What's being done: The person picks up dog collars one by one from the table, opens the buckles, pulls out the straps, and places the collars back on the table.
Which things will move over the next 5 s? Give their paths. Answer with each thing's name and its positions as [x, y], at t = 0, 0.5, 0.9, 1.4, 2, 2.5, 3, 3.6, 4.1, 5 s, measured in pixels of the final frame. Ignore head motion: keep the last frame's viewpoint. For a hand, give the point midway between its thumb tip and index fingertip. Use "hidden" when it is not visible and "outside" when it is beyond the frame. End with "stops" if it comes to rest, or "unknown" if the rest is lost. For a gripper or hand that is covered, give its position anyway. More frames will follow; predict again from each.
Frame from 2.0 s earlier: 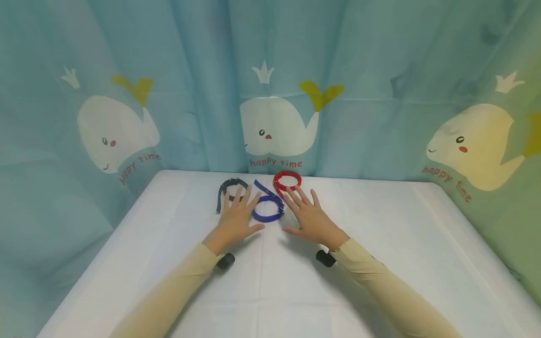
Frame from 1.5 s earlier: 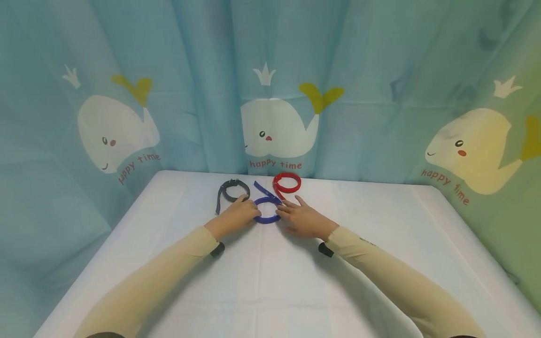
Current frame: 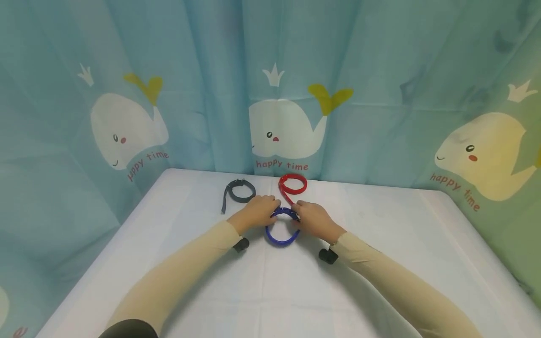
blue dog collar: [283, 227] [292, 221] [294, 229] [295, 226] [293, 224] [298, 227] [296, 224] [295, 224] [292, 222] [298, 229]
left hand: [277, 215] [283, 215] [293, 229] [293, 227] [289, 226] [293, 230] [292, 226] [289, 227] [288, 225] [286, 222]
right hand: [292, 220] [299, 222] [295, 229] [297, 227] [302, 225] [301, 229] [303, 227] [303, 228] [301, 223] [308, 223]

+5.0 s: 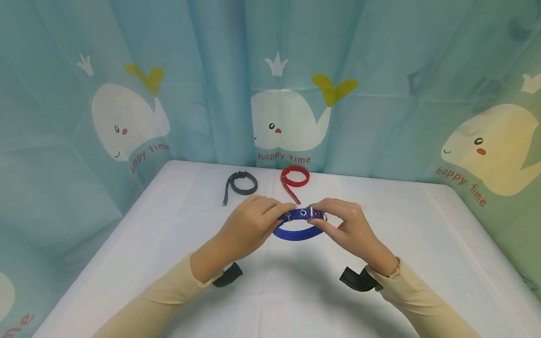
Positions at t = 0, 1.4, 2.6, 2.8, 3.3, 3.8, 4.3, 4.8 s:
left hand: [287, 216] [295, 219] [294, 218] [293, 210] [290, 201] [290, 205] [294, 209] [288, 204]
right hand: [309, 217] [304, 215] [306, 215] [305, 213] [310, 202] [310, 202] [306, 208] [302, 210]

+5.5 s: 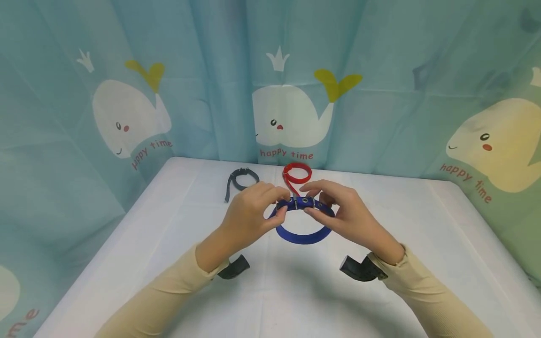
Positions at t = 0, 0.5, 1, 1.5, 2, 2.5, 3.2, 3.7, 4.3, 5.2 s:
left hand: [287, 204] [288, 212] [283, 216] [285, 215] [280, 216] [276, 209] [292, 211] [291, 215] [286, 205] [285, 209]
right hand: [305, 202] [304, 211] [303, 219] [297, 219] [305, 208] [303, 209] [305, 212] [303, 209] [301, 205] [302, 203]

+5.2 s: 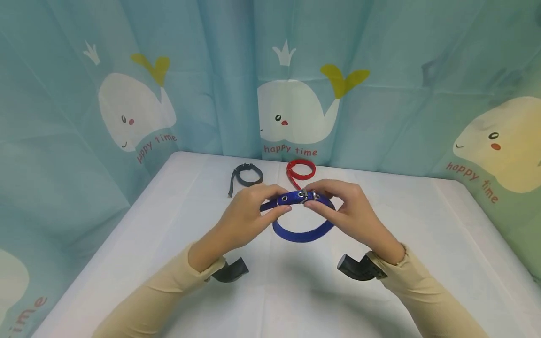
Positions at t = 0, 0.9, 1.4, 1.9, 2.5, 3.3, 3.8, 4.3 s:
blue dog collar: [303, 216] [298, 212] [295, 216] [296, 214] [292, 212] [292, 214] [295, 220] [309, 223]
left hand: [289, 205] [290, 208] [294, 210] [296, 212] [293, 213] [290, 217] [295, 225] [288, 211]
right hand: [307, 199] [308, 200] [303, 209] [299, 213] [301, 215] [299, 220] [306, 222] [309, 217]

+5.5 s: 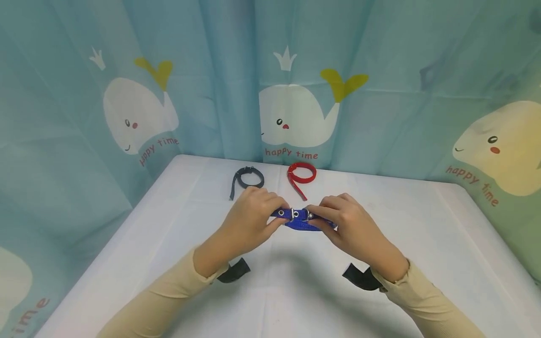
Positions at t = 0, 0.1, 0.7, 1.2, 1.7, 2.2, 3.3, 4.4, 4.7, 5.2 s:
left hand: [288, 217] [287, 215] [296, 217] [295, 222] [296, 221] [292, 220] [287, 215] [228, 208] [228, 217] [225, 219]
right hand: [309, 219] [308, 218] [310, 218] [307, 223] [309, 219] [308, 220] [315, 218] [378, 218] [373, 225] [369, 232]

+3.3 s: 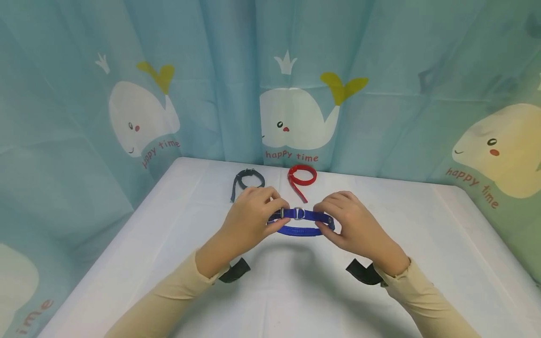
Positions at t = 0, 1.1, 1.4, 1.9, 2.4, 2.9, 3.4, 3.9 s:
left hand: [288, 216] [229, 209] [229, 219] [226, 220] [229, 212] [283, 168] [293, 180] [294, 176]
right hand: [315, 219] [378, 220] [373, 227] [369, 234] [366, 226] [316, 173] [311, 181] [313, 179]

